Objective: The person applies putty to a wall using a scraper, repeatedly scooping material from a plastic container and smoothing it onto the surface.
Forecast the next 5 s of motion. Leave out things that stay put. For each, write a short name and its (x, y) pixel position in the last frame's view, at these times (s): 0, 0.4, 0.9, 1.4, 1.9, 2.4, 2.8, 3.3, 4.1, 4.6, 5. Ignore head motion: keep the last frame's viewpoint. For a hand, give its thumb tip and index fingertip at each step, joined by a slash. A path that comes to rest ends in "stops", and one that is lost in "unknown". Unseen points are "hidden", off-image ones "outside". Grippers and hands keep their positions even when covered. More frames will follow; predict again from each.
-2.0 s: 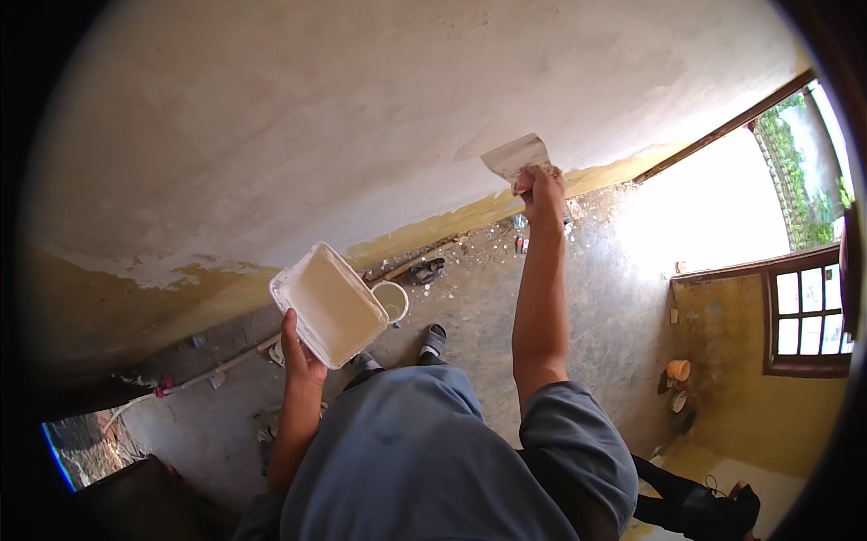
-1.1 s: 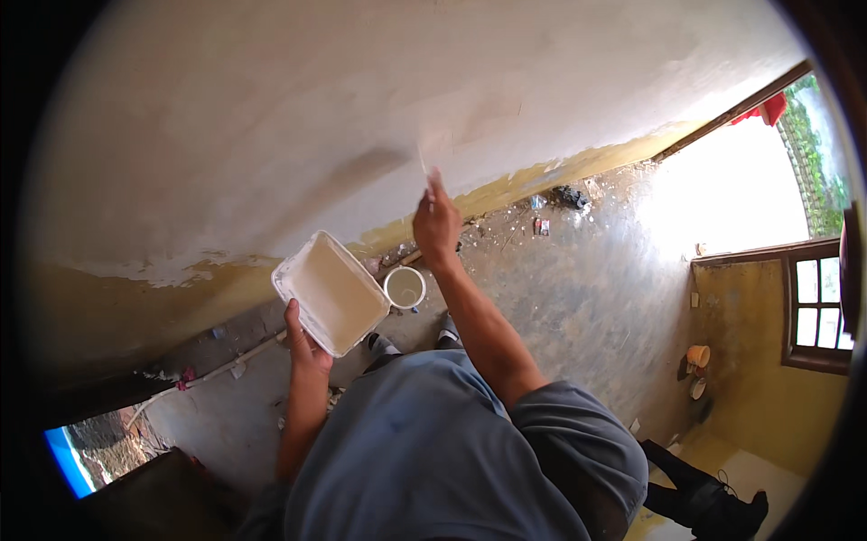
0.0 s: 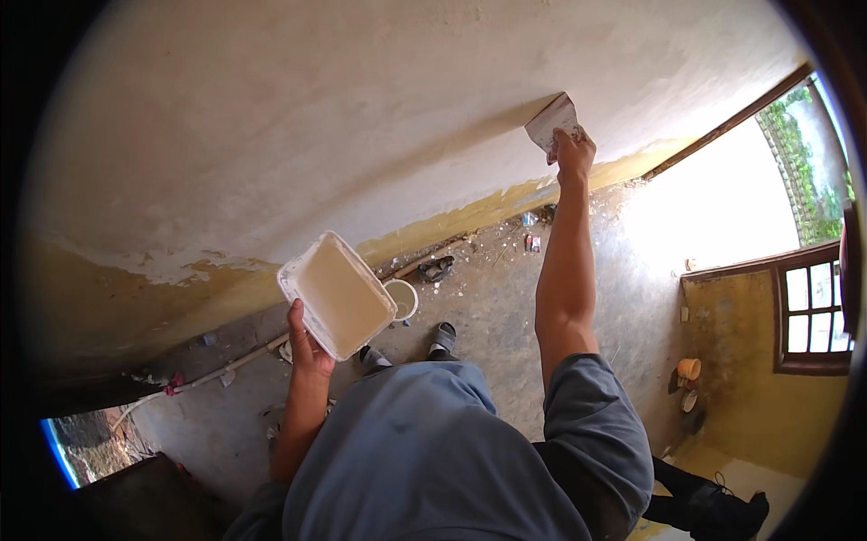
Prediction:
white plastic putty container: (337, 296) (332, 301) (322, 301) (315, 301) (316, 292) (320, 287) (319, 287) (318, 286) (323, 276) (322, 295) (310, 289)
wide putty scraper: (553, 124) (533, 135) (452, 180) (399, 195) (394, 154) (480, 108) (540, 115) (470, 161) (458, 151) (521, 129) (462, 153)
left hand: (296, 301)/(315, 283) (292, 308)/(309, 291) (283, 310)/(299, 295) (277, 308)/(292, 292) (279, 302)/(294, 285) (283, 297)/(297, 278) (282, 297)/(296, 279) (280, 295)/(296, 277) (281, 291)/(296, 274) (284, 309)/(298, 292) (276, 296)/(291, 279)
right hand: (561, 135)/(556, 132) (522, 145)/(531, 136) (449, 193)/(453, 177) (412, 209)/(410, 194) (404, 174)/(409, 158) (474, 139)/(476, 129) (539, 128)/(543, 118) (476, 178)/(472, 168) (445, 174)/(452, 167) (508, 145)/(516, 138) (332, 244)/(329, 236)

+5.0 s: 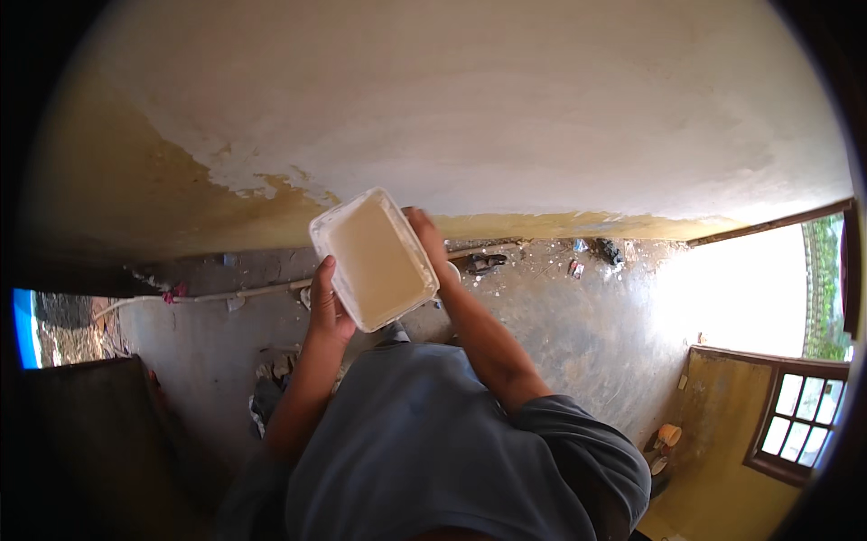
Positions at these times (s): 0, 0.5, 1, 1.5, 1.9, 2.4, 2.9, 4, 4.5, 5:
white plastic putty container: (374, 260) (407, 260) (402, 259) (403, 253) (372, 239) (251, 269) (242, 284) (253, 284) (263, 278) (269, 275)
wide putty scraper: (587, 188) (463, 200) (411, 252) (409, 239) (437, 211) (339, 199) (314, 135) (366, 130) (397, 156) (393, 147)
left hand: (335, 253)/(355, 241) (364, 251)/(388, 244) (371, 248)/(389, 239) (371, 241)/(389, 233) (324, 236)/(349, 224) (213, 282)/(235, 263) (207, 297)/(229, 277) (215, 292)/(240, 276) (225, 282)/(249, 267) (230, 278)/(255, 264)
right hand: (408, 221)/(408, 212) (477, 210)/(502, 165) (430, 240)/(440, 201) (428, 231)/(441, 202) (469, 221)/(464, 208) (353, 217)/(346, 212) (333, 135)/(321, 140) (393, 135)/(382, 139) (425, 169)/(402, 173) (426, 141)/(412, 148)

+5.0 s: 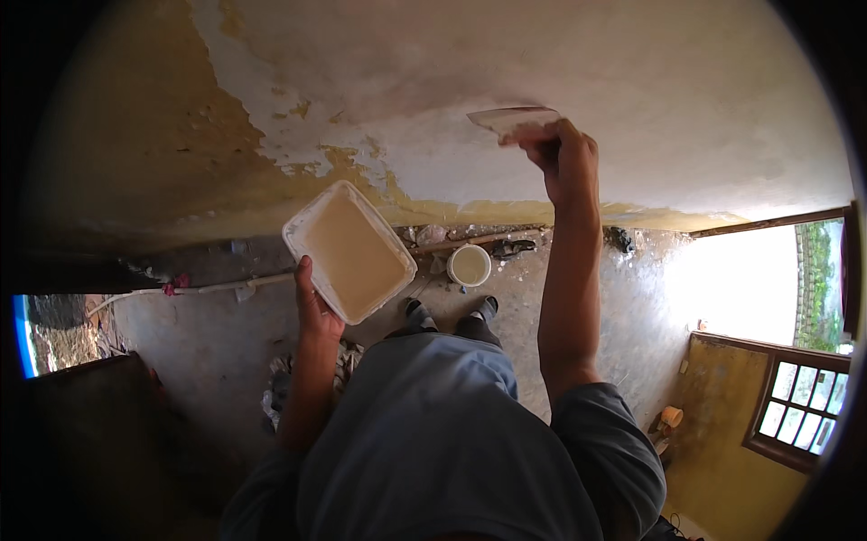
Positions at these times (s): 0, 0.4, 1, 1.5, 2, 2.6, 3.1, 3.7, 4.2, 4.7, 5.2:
white plastic putty container: (349, 252) (334, 259) (330, 260) (356, 254) (384, 248) (422, 243) (418, 243) (352, 235) (298, 272) (303, 278) (308, 284)
wide putty scraper: (516, 123) (526, 160) (575, 177) (291, 163) (425, 208) (420, 242) (423, 240) (426, 203) (395, 183) (391, 196) (393, 169)
left hand: (305, 258)/(324, 241) (290, 269)/(309, 250) (286, 273)/(304, 254) unknown
right hand: (552, 124)/(535, 127) (507, 175)/(518, 170) (558, 186)/(578, 178) (299, 195)/(304, 165) (453, 186)/(455, 168) (434, 222)/(433, 208) (439, 215)/(437, 196) (461, 200)/(458, 194) (404, 195)/(395, 184) (413, 203)/(400, 196) (418, 176)/(405, 174)

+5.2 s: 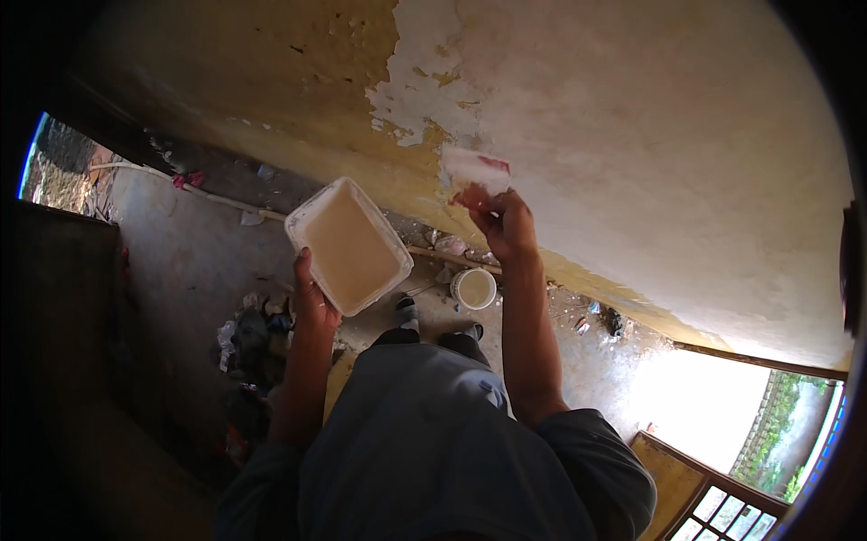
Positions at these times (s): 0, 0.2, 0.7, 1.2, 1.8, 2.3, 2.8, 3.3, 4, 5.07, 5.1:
white plastic putty container: (348, 246) (359, 243) (374, 241) (381, 240) (369, 243) (364, 248) (362, 250) (376, 245) (461, 244) (353, 215) (349, 217)
wide putty scraper: (477, 177) (479, 190) (462, 174) (467, 174) (510, 159) (484, 134) (420, 165) (590, 281) (462, 234) (455, 185) (452, 182)
left hand: (304, 249)/(326, 233) (314, 244)/(338, 229) (325, 239)/(346, 224) (333, 241)/(354, 228) (325, 243)/(346, 230) (320, 247)/(342, 234) (319, 249)/(338, 235) (336, 239)/(354, 227) (424, 226)/(438, 225) (310, 219)/(328, 203) (308, 221)/(326, 206)
right hand: (497, 195)/(484, 186) (492, 201)/(484, 193) (477, 180)/(464, 172) (479, 188)/(470, 175) (530, 171)/(516, 168) (514, 151)/(502, 147) (441, 184)/(445, 184) (605, 301)/(598, 299) (485, 227)/(494, 193) (477, 209)/(464, 195) (473, 205)/(459, 192)

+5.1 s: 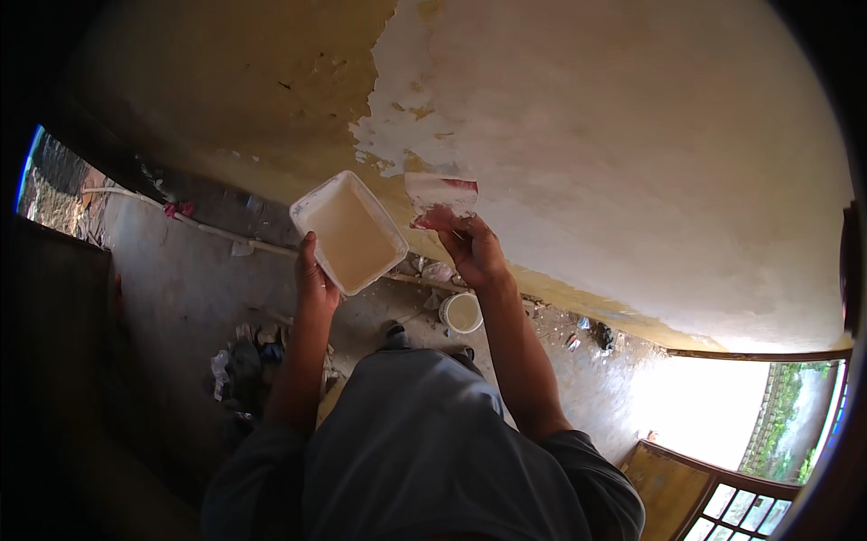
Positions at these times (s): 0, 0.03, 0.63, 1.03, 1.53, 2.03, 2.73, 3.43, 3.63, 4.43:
white plastic putty container: (349, 233) (346, 235) (345, 252) (347, 254) (355, 255) (353, 249) (349, 248) (345, 253) (355, 251) (370, 252)
wide putty scraper: (442, 200) (439, 198) (433, 199) (517, 54) (500, 119) (478, 228) (504, 174) (484, 173) (495, 198) (579, 175)
left hand: (310, 235)/(325, 223) (308, 237)/(323, 225) (306, 255)/(323, 242) (307, 258)/(324, 246) (316, 255)/(333, 243) (312, 252)/(329, 240) (306, 252)/(325, 237) (303, 252)/(325, 235) (313, 254)/(335, 240) (326, 251)/(349, 237)
right hand: (463, 220)/(451, 210) (460, 217)/(446, 207) (450, 201)/(434, 192) (532, 75)/(510, 70) (533, 132)/(523, 134) (487, 242)/(487, 236) (475, 192)/(475, 172) (461, 196)/(464, 173) (477, 223)/(475, 213) (578, 214)/(574, 200)

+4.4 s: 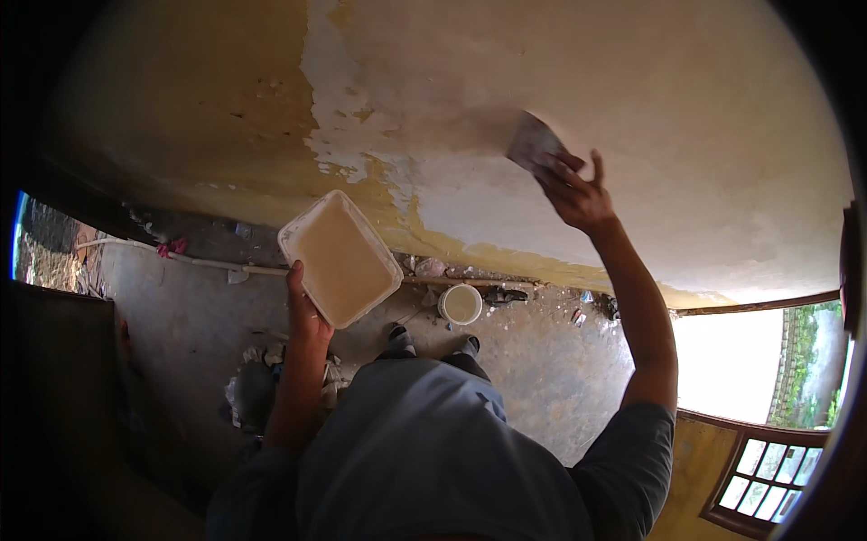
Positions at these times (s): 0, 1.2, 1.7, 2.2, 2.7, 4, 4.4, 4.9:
white plastic putty container: (340, 258) (360, 257) (361, 264) (367, 263) (367, 263) (427, 259) (431, 262) (438, 263)
wide putty scraper: (538, 146) (550, 206) (430, 80) (423, 161) (592, 194) (442, 258) stops
left hand: (296, 265)/(319, 247) (314, 259)/(341, 244) (318, 264)/(342, 251) (321, 264)/(346, 249) (322, 263)/(345, 250) (392, 247)/(408, 238) (397, 249)/(416, 236) (410, 246)/(423, 236)
right hand: (544, 186)/(537, 173) (556, 241)/(550, 229) (450, 129)/(447, 119) (444, 198)/(438, 189) (592, 223)/(587, 214) (456, 237)/(466, 200) (448, 245)/(455, 204) (456, 242)/(466, 209)

